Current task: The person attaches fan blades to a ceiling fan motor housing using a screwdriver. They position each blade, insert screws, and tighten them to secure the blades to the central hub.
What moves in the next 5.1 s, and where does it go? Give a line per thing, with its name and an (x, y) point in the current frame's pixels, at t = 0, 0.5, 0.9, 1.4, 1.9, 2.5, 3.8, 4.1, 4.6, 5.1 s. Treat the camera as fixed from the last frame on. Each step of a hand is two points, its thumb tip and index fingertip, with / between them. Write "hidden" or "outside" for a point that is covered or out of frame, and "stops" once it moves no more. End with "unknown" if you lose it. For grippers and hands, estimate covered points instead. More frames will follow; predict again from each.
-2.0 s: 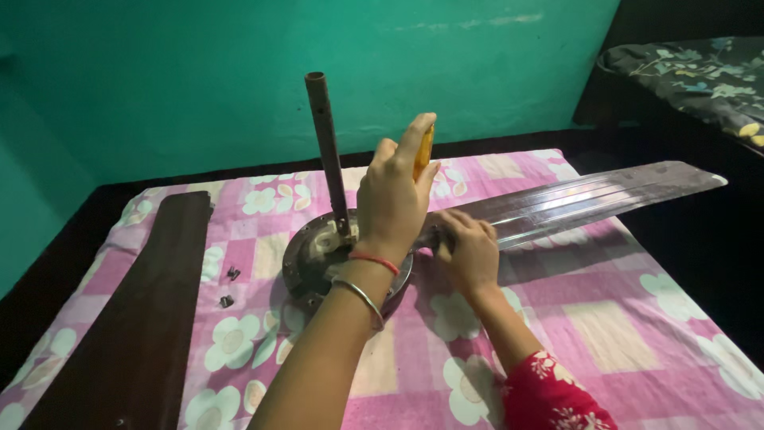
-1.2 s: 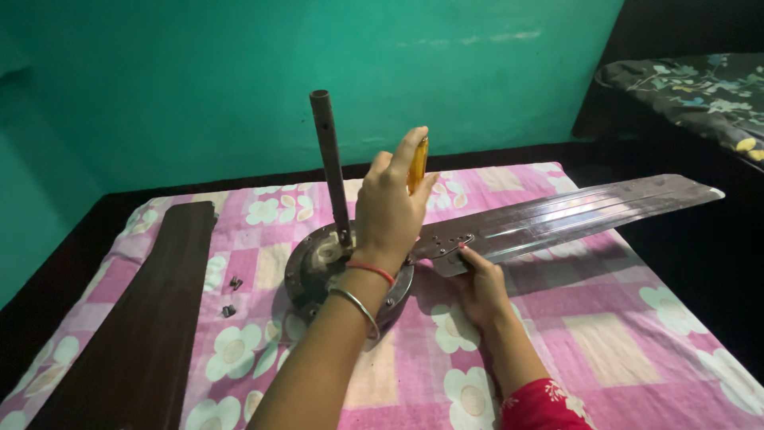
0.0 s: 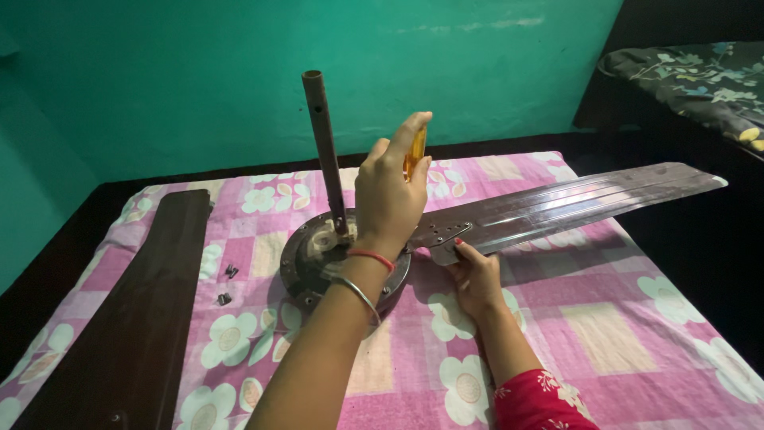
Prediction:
yellow-handled screwdriver: (414, 161) (418, 154) (417, 158) (418, 158) (415, 163) (406, 164) (417, 158) (413, 156) (433, 157) (422, 161)
left hand: (427, 159)/(425, 113) (424, 159)/(421, 104) (425, 163)/(423, 111) (427, 162)/(425, 114) (424, 168)/(418, 114) (422, 163)/(405, 107) (428, 162)/(419, 108) (425, 160)/(413, 110) (442, 163)/(439, 107) (436, 168)/(427, 108)

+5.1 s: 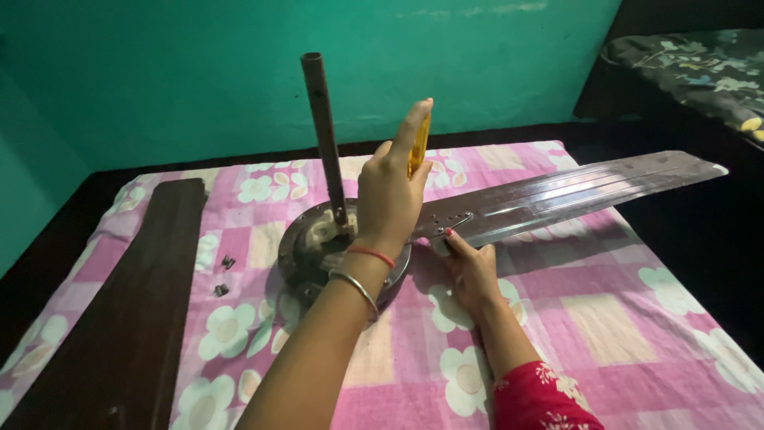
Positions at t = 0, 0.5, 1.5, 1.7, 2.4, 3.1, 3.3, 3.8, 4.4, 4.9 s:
yellow-handled screwdriver: (417, 155) (367, 232) (378, 335) stops
round fan motor housing with downrod: (341, 248) (341, 248) (341, 248) (346, 253) (349, 259) (341, 266) (341, 266) (337, 263) stops
brown fan blade: (575, 190) (566, 196) (558, 199) (560, 195) (534, 182) (484, 163) (477, 162) (470, 157) (410, 141) (395, 138)
left hand: (432, 162)/(422, 101) (374, 229)/(323, 190) (346, 266)/(311, 242) (360, 254)/(330, 218) (363, 242)/(336, 220) (358, 242)/(319, 221) (355, 250)/(327, 227) (352, 252)/(339, 224) (355, 245)/(334, 236) (351, 253)/(312, 209)
right hand: (451, 233)/(446, 226) (445, 235)/(436, 232) (427, 240)/(417, 243) (417, 245)/(408, 248) (419, 240)/(410, 245) (412, 243)/(403, 245) (400, 251)/(394, 236) (406, 249)/(397, 235) (402, 246)/(407, 228) (402, 245)/(400, 229)

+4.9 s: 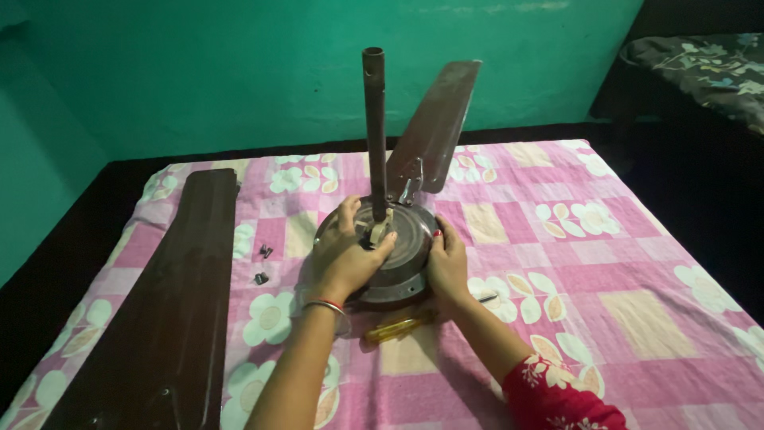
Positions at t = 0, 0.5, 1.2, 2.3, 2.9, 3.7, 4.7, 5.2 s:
brown fan blade: (437, 125) (409, 118) (396, 121) (352, 126) (318, 131) (287, 140) (288, 142) (315, 135)
left hand: (394, 236)/(357, 193) (403, 238)/(365, 205) (404, 244)/(370, 204) (404, 250)/(374, 211) (417, 242)/(370, 205) (407, 243)/(359, 197) (408, 243)/(365, 202) (407, 246)/(371, 201)
right hand: (437, 232)/(434, 216) (442, 236)/(442, 220) (440, 234)/(437, 217) (441, 235)/(438, 218) (441, 224)/(425, 219) (441, 227)/(425, 218) (447, 225)/(428, 217) (453, 235)/(437, 224)

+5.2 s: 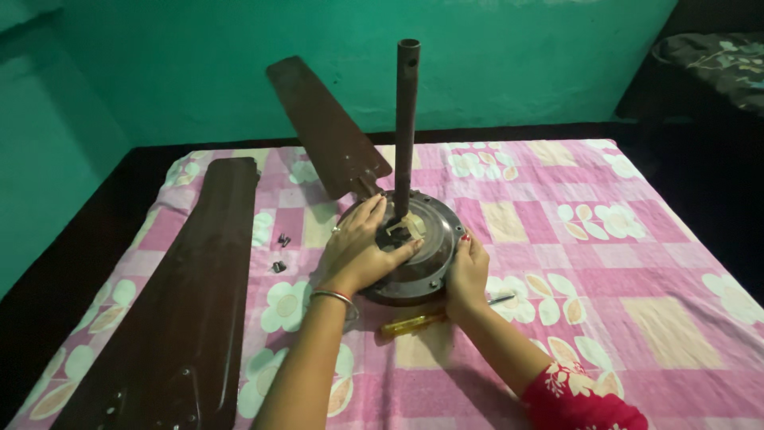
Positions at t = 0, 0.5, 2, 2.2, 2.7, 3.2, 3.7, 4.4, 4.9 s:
brown fan blade: (210, 278) (210, 278) (210, 278) (210, 278) (210, 278) (196, 277) (199, 280) (170, 271) (174, 244)
left hand: (416, 247)/(380, 199) (414, 245)/(373, 195) (333, 244)/(316, 211) (289, 247)/(271, 224) (266, 275)/(237, 254) (272, 274)/(201, 265) (270, 278)/(203, 269) (263, 258)/(185, 242) (296, 259)/(182, 221)
right hand: (464, 236)/(447, 225) (458, 231)/(441, 221) (306, 283)/(304, 224) (280, 262)/(284, 212) (282, 259)/(282, 228) (335, 232)/(322, 217) (277, 266)/(263, 249) (298, 267)/(256, 244) (317, 244)/(261, 210)

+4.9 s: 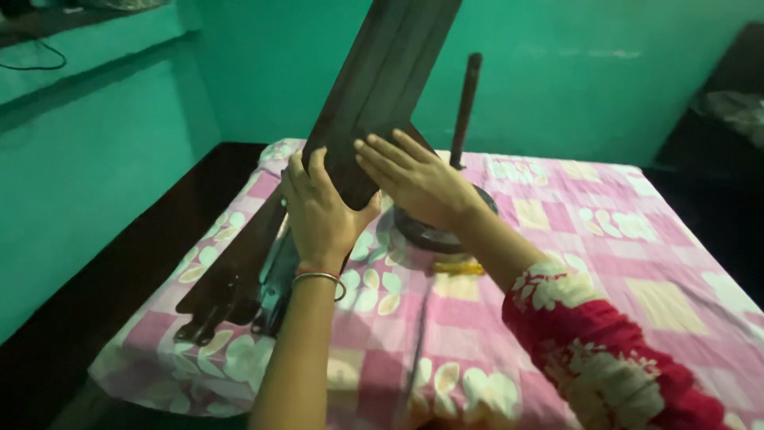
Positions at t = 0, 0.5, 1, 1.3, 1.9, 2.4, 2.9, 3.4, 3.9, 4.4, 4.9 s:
round fan motor housing with downrod: (444, 223) (444, 223) (444, 223) (444, 223) (444, 223) (444, 223) (444, 223) (448, 213) (445, 206) stops
brown fan blade: (418, 139) (418, 139) (418, 139) (418, 139) (418, 139) (418, 139) (418, 139) (407, 131) (389, 127) stops
brown fan blade: (358, 125) (531, 142) (548, 214) (559, 230) (607, 245) (606, 245) (613, 239) (609, 239) (613, 240) (611, 248) (609, 252)
left hand: (377, 194)/(321, 148) (460, 213)/(457, 141) (492, 222)/(513, 187) (501, 238)/(511, 217) (545, 236)/(550, 219) (556, 241)/(555, 226) (476, 199)/(452, 174) (482, 233)/(445, 180) (480, 220)/(439, 176) (479, 222)/(438, 180) (479, 222)/(440, 183)
right hand: (393, 186)/(362, 155) (477, 207)/(461, 122) (548, 250)/(548, 170) (576, 266)/(559, 191) (620, 272)/(590, 205) (613, 253)/(594, 212) (537, 273)/(540, 206) (483, 261)/(494, 206) (514, 253)/(500, 201) (523, 250)/(493, 217) (516, 255)/(492, 220)

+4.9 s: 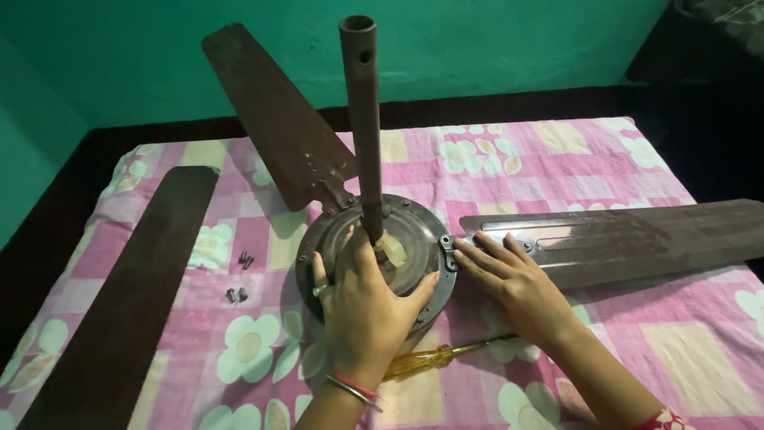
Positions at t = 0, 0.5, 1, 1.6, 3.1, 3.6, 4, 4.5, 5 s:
small dark screw: (246, 259) (246, 259) (246, 259) (246, 259) (246, 259) (247, 263) (245, 263) (241, 242) (263, 295)
left hand: (433, 275)/(363, 222) (434, 276)/(364, 223) (437, 280)/(363, 219) (378, 263)/(287, 203) (241, 261)/(239, 260) (269, 301)/(255, 285) (257, 294)/(257, 284) (261, 276)/(262, 265) (256, 259)/(254, 256)
right hand: (492, 293)/(454, 251) (498, 292)/(456, 249) (472, 311)/(451, 248) (353, 329)/(362, 242) (264, 247)/(272, 248) (269, 264)/(268, 253) (272, 272)/(271, 261) (271, 246)/(266, 235) (295, 293)/(288, 279)

